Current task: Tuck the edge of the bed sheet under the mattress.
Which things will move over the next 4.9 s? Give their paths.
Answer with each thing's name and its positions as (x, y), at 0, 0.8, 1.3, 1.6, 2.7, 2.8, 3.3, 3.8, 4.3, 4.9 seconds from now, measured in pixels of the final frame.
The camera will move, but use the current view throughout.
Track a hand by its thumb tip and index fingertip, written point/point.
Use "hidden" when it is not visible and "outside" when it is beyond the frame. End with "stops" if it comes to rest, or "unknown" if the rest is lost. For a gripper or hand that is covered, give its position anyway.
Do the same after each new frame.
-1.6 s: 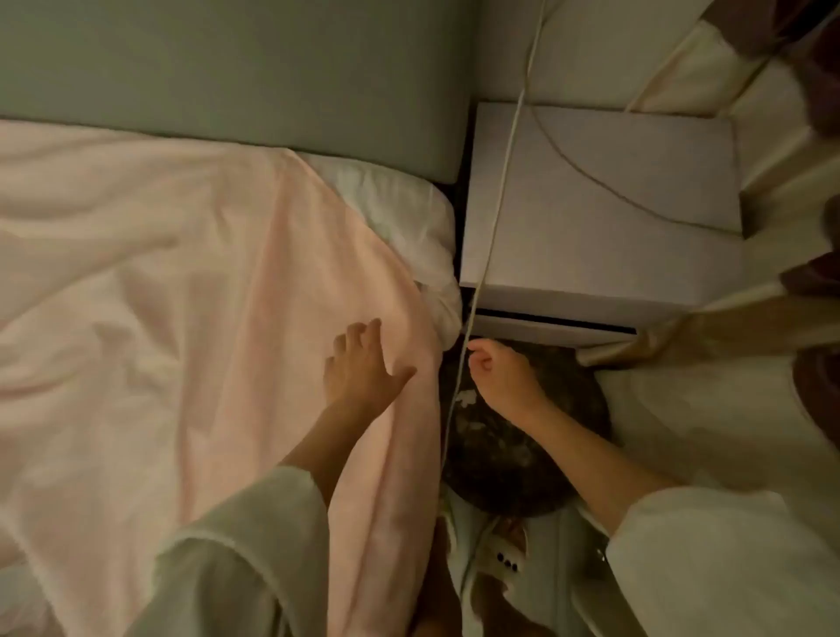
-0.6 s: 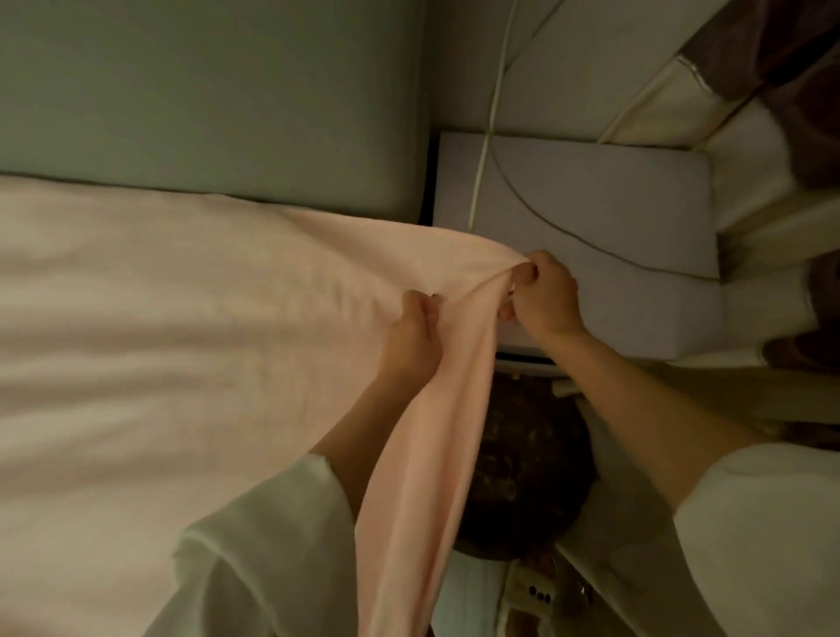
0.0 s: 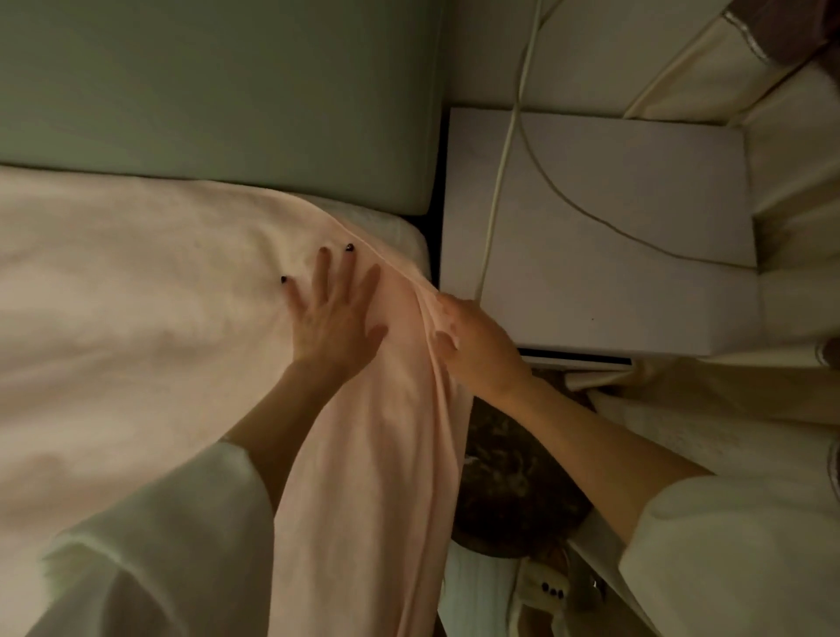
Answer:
pink bed sheet: (210, 355) (196, 319) (186, 294) (177, 294) (166, 336) (179, 341) (212, 400) (272, 456) (321, 427) (312, 411)
left hand: (387, 317)/(372, 256) (381, 267)/(362, 198) (364, 267)/(348, 210) (358, 261)/(341, 242) (331, 252)/(338, 193) (351, 272)/(365, 215) (396, 422)/(374, 388) (460, 475)/(446, 428) (428, 411)/(421, 378) (421, 405)/(419, 392)
right hand: (438, 322)/(430, 288) (465, 241)/(455, 246) (391, 279)/(388, 235) (384, 271)/(386, 222) (431, 323)/(435, 311) (426, 345)/(452, 327) (398, 355)/(387, 352) (473, 396)/(476, 382) (457, 375)/(463, 356) (484, 369)/(487, 354)

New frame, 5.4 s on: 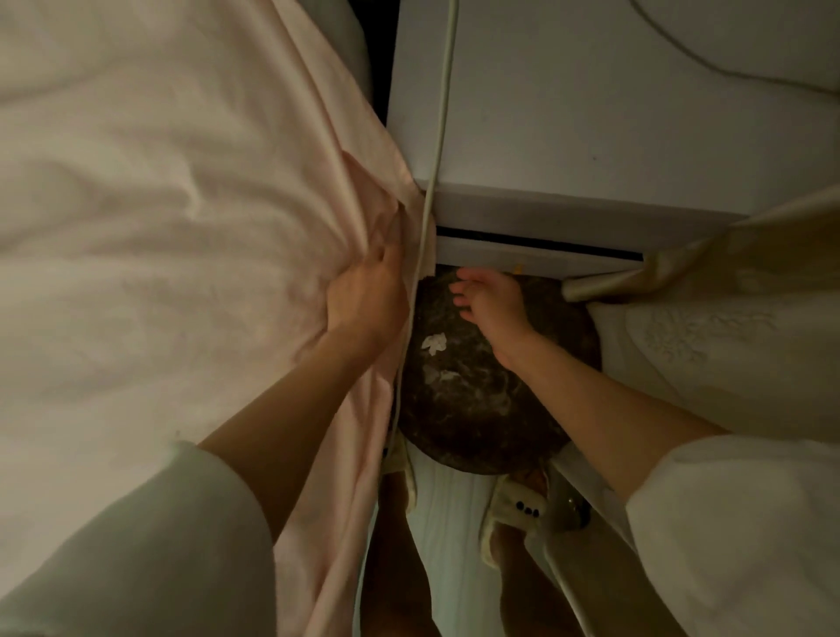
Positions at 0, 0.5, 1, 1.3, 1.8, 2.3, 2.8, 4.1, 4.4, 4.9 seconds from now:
pink bed sheet: (197, 276) (108, 180) (89, 114) (64, 122) (64, 140) (53, 114) (41, 115) (85, 303) (75, 451) (81, 582)
left hand: (392, 268)/(399, 231) (336, 102)/(340, 106) outside (273, 64)/(255, 4) (247, 60)/outside (239, 20)/outside (230, 30)/outside (295, 278)/(276, 213) (323, 434)/(305, 374) outside
right hand: (462, 284)/(452, 274) (362, 152)/(374, 158) (380, 8)/(374, 16) outside (314, 11)/(336, 7) (304, 46)/(301, 9) (279, 56)/(293, 0) (319, 291)/(329, 289) (359, 424)/(356, 405) (354, 623)/(355, 592)

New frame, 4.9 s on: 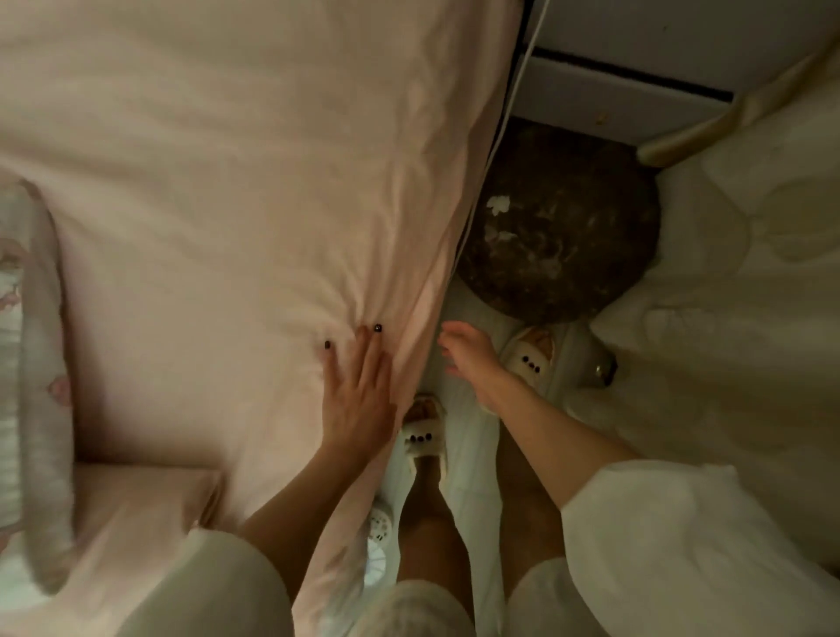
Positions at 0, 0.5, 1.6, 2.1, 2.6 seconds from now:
pink bed sheet: (249, 250) (259, 316) (335, 388) (359, 403) (337, 399)
left hand: (390, 409)/(374, 364) (393, 426)/(393, 420) (392, 576)/(394, 527) (444, 570)/(455, 541) (437, 564)/(432, 528)
right hand: (441, 333)/(437, 325) (428, 391)/(423, 396) (516, 504)/(523, 490) (521, 530)/(519, 515) (503, 513)/(528, 483)

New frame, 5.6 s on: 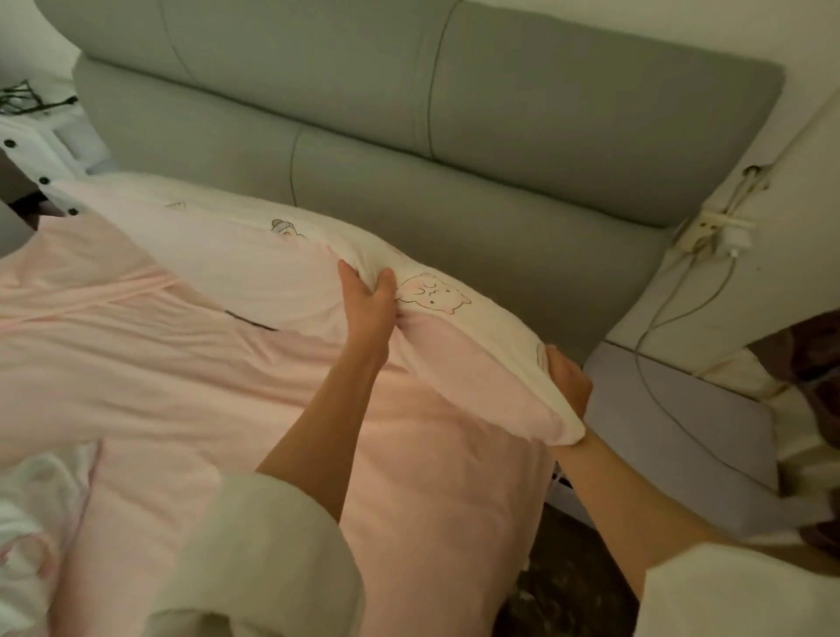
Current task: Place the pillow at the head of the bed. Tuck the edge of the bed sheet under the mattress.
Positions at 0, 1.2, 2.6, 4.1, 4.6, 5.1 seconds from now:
pink bed sheet: (262, 414) (262, 414) (262, 414) outside outside outside
white cartoon-print pillow: (335, 282) (374, 374) (378, 389) hidden hidden hidden
left hand: (388, 275)/(359, 261) (458, 460)/(442, 426) (447, 513)/(442, 469) outside outside outside
right hand: (544, 349)/(536, 366) (541, 469)/(538, 470) (476, 497)/(497, 463) outside outside outside

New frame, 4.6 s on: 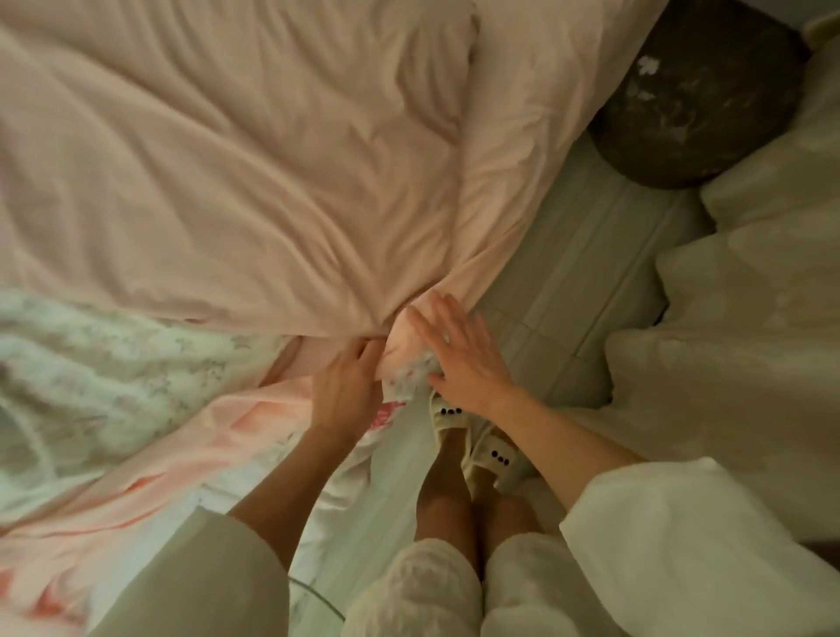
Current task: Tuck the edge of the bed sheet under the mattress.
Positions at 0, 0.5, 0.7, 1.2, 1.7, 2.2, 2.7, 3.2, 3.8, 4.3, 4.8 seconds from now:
pink bed sheet: (505, 171) (503, 211) (502, 237) (387, 387) (443, 394) (417, 416) (332, 449) (266, 488) (206, 571) outside outside
left hand: (366, 376)/(379, 354) (390, 410)/(397, 378) (402, 451)/(414, 429) (400, 500)/(410, 480) (379, 494)/(384, 475) (412, 535)/(414, 479) (323, 569)/(316, 518) (168, 598)/(175, 572) outside outside outside
right hand: (427, 371)/(412, 305) (463, 379)/(432, 357) (466, 407)/(437, 385) (442, 411)/(433, 415) (533, 469)/(537, 465) (531, 493)/(543, 482) (438, 531)/(438, 506) (284, 624)/(293, 568) outside/(254, 633) outside outside

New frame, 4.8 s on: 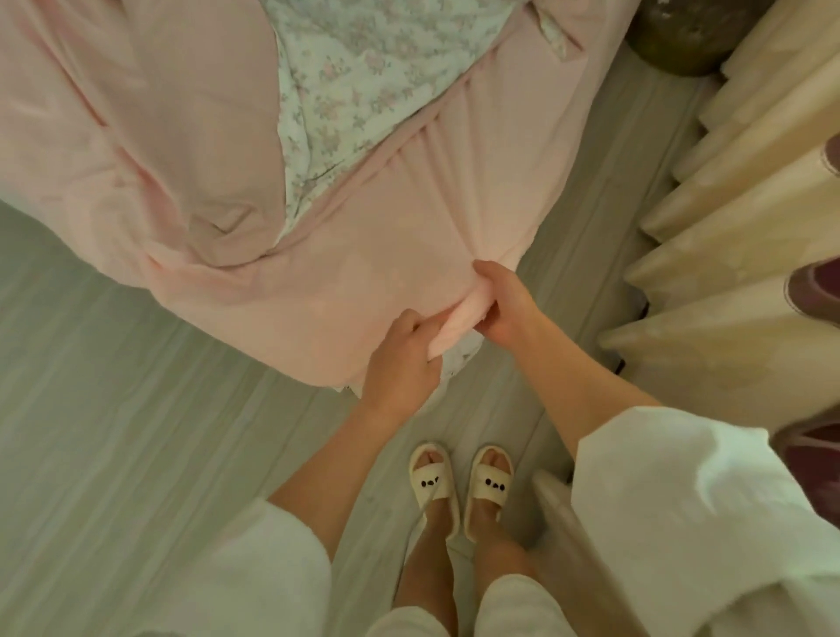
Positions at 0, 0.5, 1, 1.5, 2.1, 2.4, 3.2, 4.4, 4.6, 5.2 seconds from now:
pink bed sheet: (394, 243) (420, 265) (441, 309) (448, 344) (404, 347) (406, 358) (434, 404) (393, 304) stops
left hand: (431, 350)/(443, 312) (497, 414)/(501, 399) (484, 454)/(501, 421) (455, 470)/(455, 474) (422, 530)/(440, 506) (423, 544)/(423, 545) (465, 603)/(486, 563) (460, 480)/(457, 443) (456, 443)/(454, 398) (484, 130)/(478, 82)
right hand: (466, 267)/(458, 274) (547, 374)/(544, 368) (553, 428)/(557, 429) (564, 447)/(561, 450) (487, 497)/(481, 495) (505, 546)/(506, 517) (577, 542)/(565, 533) (527, 464)/(524, 443) (533, 435)/(526, 418) (707, 134)/(661, 115)

